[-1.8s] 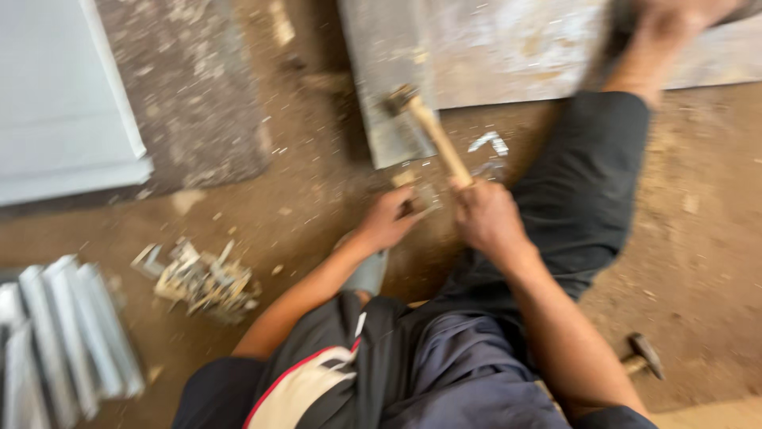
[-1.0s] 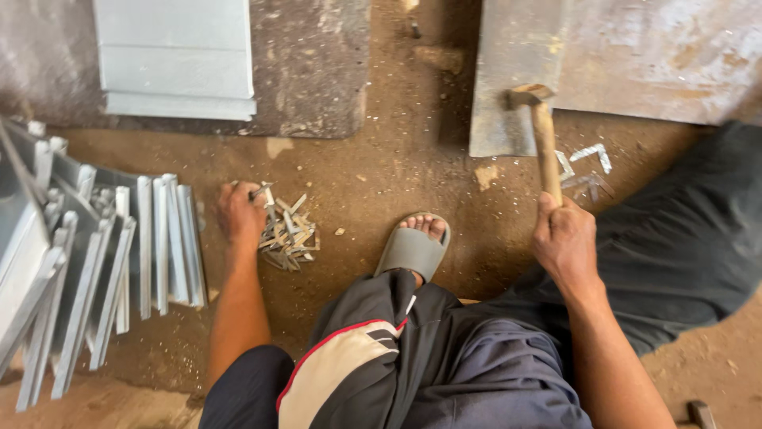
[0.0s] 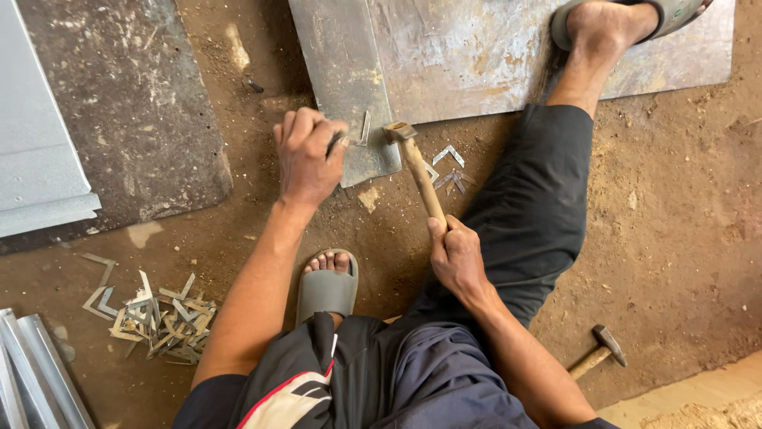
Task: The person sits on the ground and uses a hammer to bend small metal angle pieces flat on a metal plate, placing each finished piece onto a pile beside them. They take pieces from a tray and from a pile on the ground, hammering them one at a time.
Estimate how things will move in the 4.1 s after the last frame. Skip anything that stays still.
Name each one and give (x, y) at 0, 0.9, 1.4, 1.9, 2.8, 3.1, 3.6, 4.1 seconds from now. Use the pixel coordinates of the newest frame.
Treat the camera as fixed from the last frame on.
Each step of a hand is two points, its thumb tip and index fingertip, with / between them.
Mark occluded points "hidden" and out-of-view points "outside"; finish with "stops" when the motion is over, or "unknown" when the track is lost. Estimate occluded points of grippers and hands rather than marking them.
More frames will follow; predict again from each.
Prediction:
wooden-handled hammer: (419, 174) (399, 140) (399, 123) (410, 163) (423, 174) (411, 161) (401, 156) (403, 161)
small metal angle piece: (363, 131) (353, 122) (352, 123) (353, 117) (351, 116) (338, 124) (405, 195) (403, 179)
left hand: (347, 138)/(342, 131) (344, 141)/(331, 142) (342, 138)/(330, 135) (338, 121)/(328, 122) (336, 121)/(326, 123) (329, 134)/(321, 123) (392, 207)/(390, 195) (170, 293)/(169, 274)
right hand: (435, 222)/(443, 243) (420, 191)/(427, 203) (420, 183)/(431, 191) (425, 212)/(436, 231) (435, 214)/(441, 228) (429, 204)/(443, 221) (421, 203)/(436, 223) (416, 204)/(434, 229)

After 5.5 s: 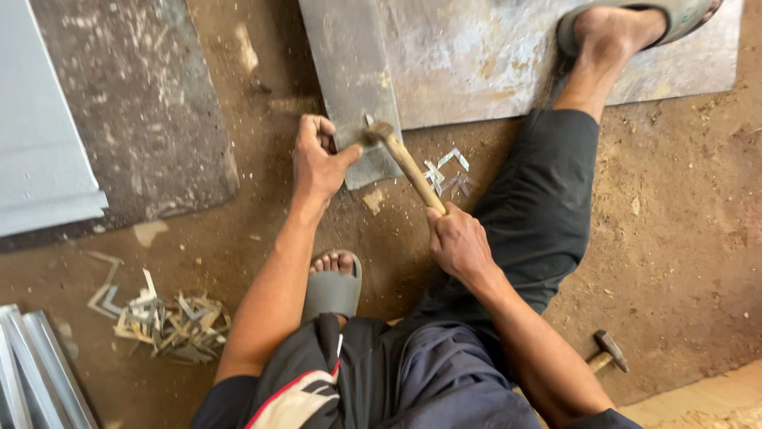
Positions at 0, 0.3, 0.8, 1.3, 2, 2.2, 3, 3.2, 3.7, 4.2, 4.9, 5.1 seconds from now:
wooden-handled hammer: (408, 167) (406, 148) (428, 172) (430, 163) (412, 181) (430, 193) (404, 168) (406, 167) (404, 165) (407, 164) (406, 166) (414, 165)
small metal angle piece: (368, 129) (373, 139) (370, 140) (366, 134) (366, 132) (367, 134) (432, 177) hidden hidden hidden hidden hidden
small metal angle piece: (112, 261) (112, 261) (112, 261) (112, 261) (112, 261) (112, 261) (112, 261) (112, 261) (112, 261) (276, 157) (365, 127) (370, 143)
left hand: (358, 149)/(331, 132) (358, 148)/(331, 130) (356, 132)/(373, 119) (353, 135)/(339, 133) (353, 134)/(339, 134) (353, 132)/(340, 132) (384, 213)/(379, 202) (254, 222)/(249, 217) (106, 271)/(85, 265) (274, 178)/(272, 175) (355, 152)/(330, 136) (355, 149)/(330, 135)
right hand: (431, 217)/(441, 233) (427, 204)/(435, 216) (442, 220)/(452, 241) (440, 223)/(444, 238) (437, 230)/(447, 245) (439, 237)/(444, 245) (426, 212)/(444, 234) (424, 213)/(436, 231) (417, 211)/(433, 235) (423, 209)/(432, 232) (429, 215)/(439, 229) (427, 211)/(435, 219)

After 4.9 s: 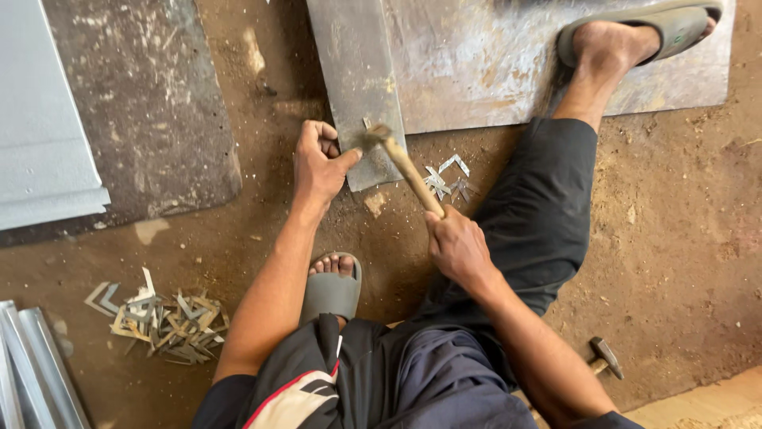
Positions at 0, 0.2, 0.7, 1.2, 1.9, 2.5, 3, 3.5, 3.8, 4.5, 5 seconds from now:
wooden-handled hammer: (408, 170) (416, 169) (430, 163) (420, 168) (416, 177) (419, 171) (414, 169) (408, 161) (407, 163) (418, 180) (411, 172)
small metal angle piece: (368, 131) (372, 147) (372, 139) (372, 132) (367, 130) (352, 216) hidden hidden hidden hidden hidden
small metal angle piece: hidden hidden hidden hidden hidden hidden hidden hidden (167, 265) (367, 141) (366, 145)
left hand: (358, 155)/(334, 140) (357, 153)/(334, 139) (355, 145)/(343, 128) (355, 136)/(343, 136) (354, 136)/(342, 135) (343, 217)/(338, 207) (313, 222)/(309, 213) (171, 303)/(154, 301) (148, 269)/(149, 268) (348, 135)/(334, 124) (349, 134)/(344, 133)
right hand: (430, 218)/(440, 233) (428, 215)/(436, 223) (440, 211)/(450, 228) (437, 223)/(442, 240) (438, 226)/(450, 241) (438, 218)/(452, 238) (425, 215)/(439, 238) (418, 207)/(431, 230) (421, 209)/(435, 233) (432, 225)/(441, 248) (425, 218)/(434, 231)

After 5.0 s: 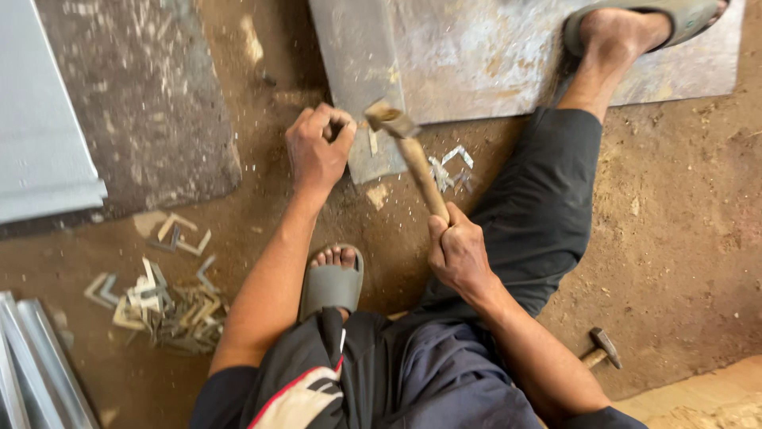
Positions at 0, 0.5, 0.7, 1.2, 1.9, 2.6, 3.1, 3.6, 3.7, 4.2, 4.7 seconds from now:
wooden-handled hammer: (416, 162) (424, 181) (420, 175) (431, 181) (414, 154) (419, 161) (415, 155) (413, 154) (411, 154) (412, 158) (414, 160)
small metal angle piece: (369, 135) (370, 132) (368, 130) (375, 139) (375, 139) (358, 194) hidden hidden hidden hidden hidden
left hand: (351, 123)/(346, 122) (350, 123)/(346, 122) (352, 128)/(353, 124) (369, 154)/(331, 104) (372, 163)/(340, 120) (365, 213)/(360, 217) (351, 213)/(347, 197) (159, 234)/(149, 226) (160, 234)/(152, 228) (171, 233)/(163, 228) (174, 250)/(171, 243)
right hand: (429, 209)/(438, 223) (436, 229)/(442, 242) (442, 222)/(452, 237) (444, 224)/(452, 236) (437, 206)/(446, 216) (444, 206)/(458, 221) (430, 202)/(445, 227) (424, 199)/(438, 225) (425, 200)/(437, 224) (425, 202)/(436, 224) (425, 206)/(436, 229)

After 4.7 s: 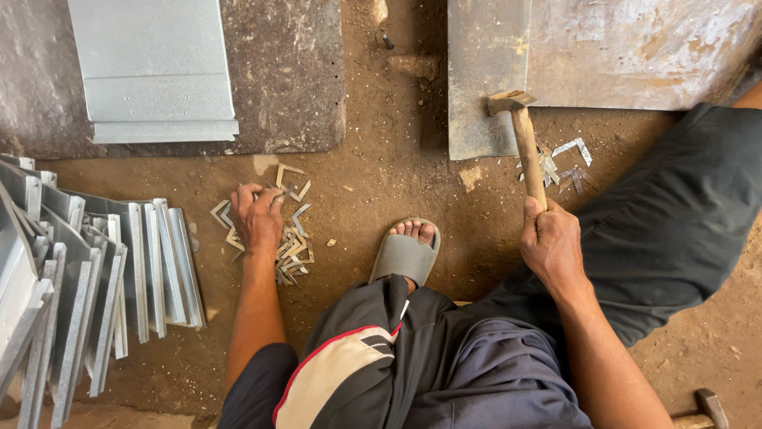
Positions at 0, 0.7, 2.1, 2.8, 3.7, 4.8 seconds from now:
wooden-handled hammer: (526, 145) (523, 148) (523, 144) (550, 151) (519, 154) (534, 147)
small metal angle piece: hidden (278, 193) (487, 98) (490, 101) (482, 101) (524, 178)
left hand: (281, 192)/(280, 186) (277, 200)/(272, 193) (466, 122)/(448, 105) (471, 97)/(474, 84) (466, 104)/(456, 104) (501, 190)/(499, 177)
right hand: (528, 198)/(534, 226) (528, 201)/(536, 228) (535, 207)/(541, 227) (550, 205)/(560, 229) (535, 211)/(543, 234) (545, 202)/(555, 226)

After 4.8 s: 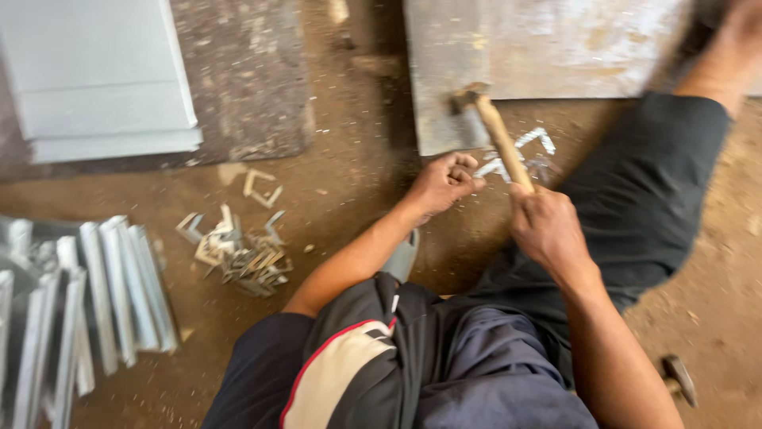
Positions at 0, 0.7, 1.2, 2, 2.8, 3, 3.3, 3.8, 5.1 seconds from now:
wooden-handled hammer: (499, 137) (492, 141) (501, 144) (495, 139) (512, 148) (505, 161) (503, 136) (500, 154) (492, 145)
small metal angle piece: (255, 178) (255, 178) (455, 104) (466, 89) (464, 103) (464, 92) (458, 95) (454, 91) hidden
left hand: (471, 181)/(468, 169) (247, 185)/(242, 179) (422, 109)/(422, 109) (437, 114)/(427, 109) (447, 88)/(461, 88) (441, 96)/(441, 90) (433, 99)/(424, 96) (432, 99)/(424, 97) (320, 176)/(320, 167)
right hand: (513, 189)/(524, 211) (500, 192)/(509, 218) (508, 197)/(513, 224) (511, 197)/(519, 218) (523, 203)/(532, 230) (511, 212)/(521, 237) (510, 197)/(514, 214) (513, 207)/(517, 222) (501, 194)/(514, 225)

